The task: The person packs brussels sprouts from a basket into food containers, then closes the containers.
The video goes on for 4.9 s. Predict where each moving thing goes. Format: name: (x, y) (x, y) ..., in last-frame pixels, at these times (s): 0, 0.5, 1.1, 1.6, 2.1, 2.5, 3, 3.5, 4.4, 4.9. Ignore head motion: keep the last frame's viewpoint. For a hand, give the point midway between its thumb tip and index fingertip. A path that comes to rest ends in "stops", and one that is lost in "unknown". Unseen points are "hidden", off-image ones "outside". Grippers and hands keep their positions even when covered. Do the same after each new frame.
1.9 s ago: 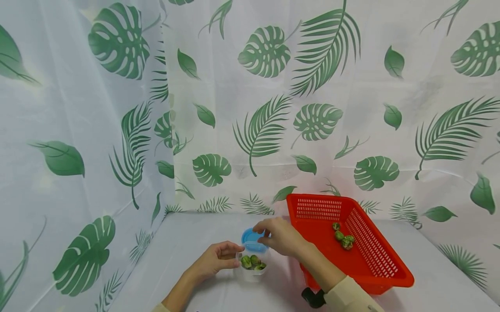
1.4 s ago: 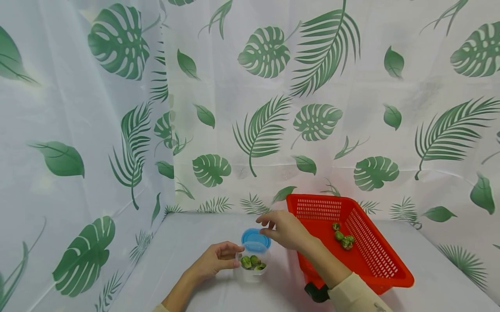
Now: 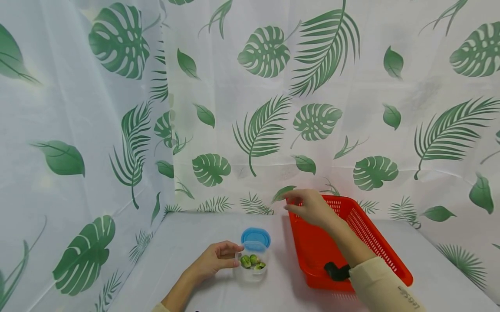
right hand: (290, 203) (302, 201) (312, 199) (321, 200) (325, 203) (329, 206) (333, 212) (335, 218) (338, 227) (338, 231)

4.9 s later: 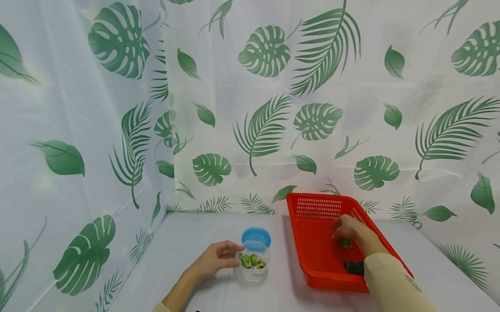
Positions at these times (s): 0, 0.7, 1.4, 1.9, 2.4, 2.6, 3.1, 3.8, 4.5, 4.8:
green brussels sprout: (338, 237) (336, 241) (334, 240) (334, 240) (333, 241) (333, 241) (328, 233) (326, 228) (322, 217) (320, 210)
right hand: (339, 231) (340, 231) (340, 234) (340, 235) (339, 236) (339, 236) (335, 229) (332, 225) (329, 215) (329, 208)

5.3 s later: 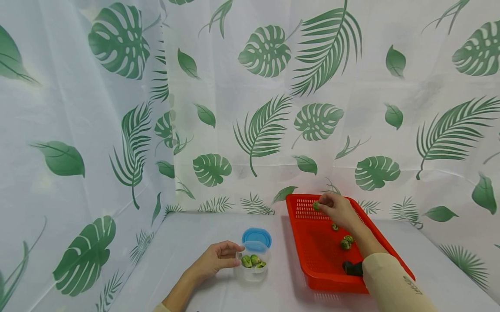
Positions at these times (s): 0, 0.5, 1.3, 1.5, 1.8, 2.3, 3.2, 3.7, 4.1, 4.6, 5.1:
green brussels sprout: (316, 205) (307, 198) (291, 191) (288, 192) (283, 194) (278, 198) (267, 209) (267, 214) (263, 222) (260, 227) (256, 233)
right hand: (326, 204) (317, 197) (302, 190) (299, 191) (295, 193) (290, 197) (280, 209) (279, 214) (276, 221) (272, 225) (267, 231)

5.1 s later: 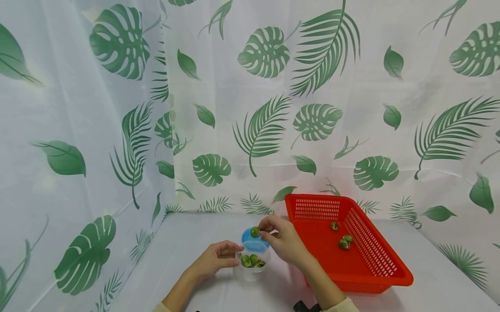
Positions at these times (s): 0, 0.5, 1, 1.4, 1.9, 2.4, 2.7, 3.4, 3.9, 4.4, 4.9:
green brussels sprout: (255, 232) (252, 241) (251, 248) (249, 255) (249, 259) (249, 260) (249, 260) (249, 263) hidden hidden hidden
right hand: (267, 230) (263, 239) (260, 245) (258, 250) (258, 255) (258, 257) (258, 258) (257, 262) (257, 263) (257, 260) (259, 252)

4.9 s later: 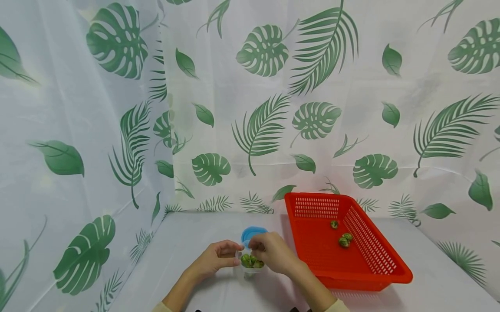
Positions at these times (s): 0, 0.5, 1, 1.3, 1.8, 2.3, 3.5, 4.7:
right hand: (259, 250) (260, 240) (263, 229) (265, 220) (270, 206) (284, 192) (309, 193) (330, 209)

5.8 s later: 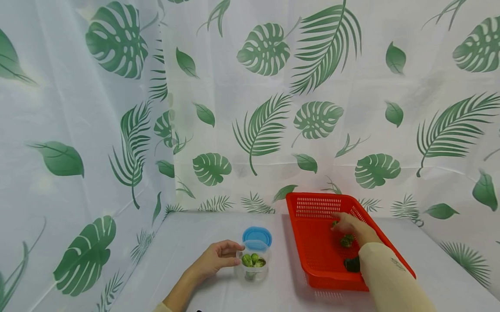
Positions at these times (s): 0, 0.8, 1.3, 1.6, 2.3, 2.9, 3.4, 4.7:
green brussels sprout: (334, 225) (334, 226) (334, 229) (334, 231) (332, 235) (332, 236) (331, 231) (323, 212)
right hand: (338, 221) (339, 226) (339, 228) (339, 229) (339, 233) (339, 234) (338, 231) (328, 212)

